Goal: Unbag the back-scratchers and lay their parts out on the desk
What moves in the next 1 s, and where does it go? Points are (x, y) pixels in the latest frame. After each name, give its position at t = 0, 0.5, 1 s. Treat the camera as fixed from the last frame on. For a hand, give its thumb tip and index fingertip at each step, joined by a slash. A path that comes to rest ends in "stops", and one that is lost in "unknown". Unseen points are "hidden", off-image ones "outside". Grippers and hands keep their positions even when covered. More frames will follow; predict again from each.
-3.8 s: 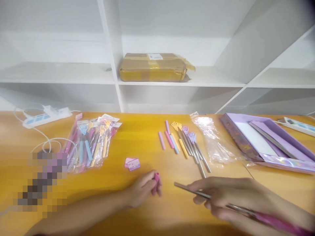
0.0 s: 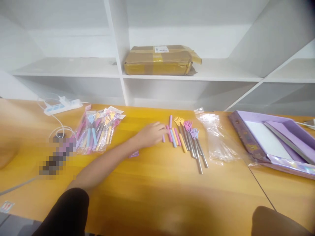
left hand: (162, 134)/(167, 134) (116, 128)/(107, 121) (113, 131)/(109, 125)

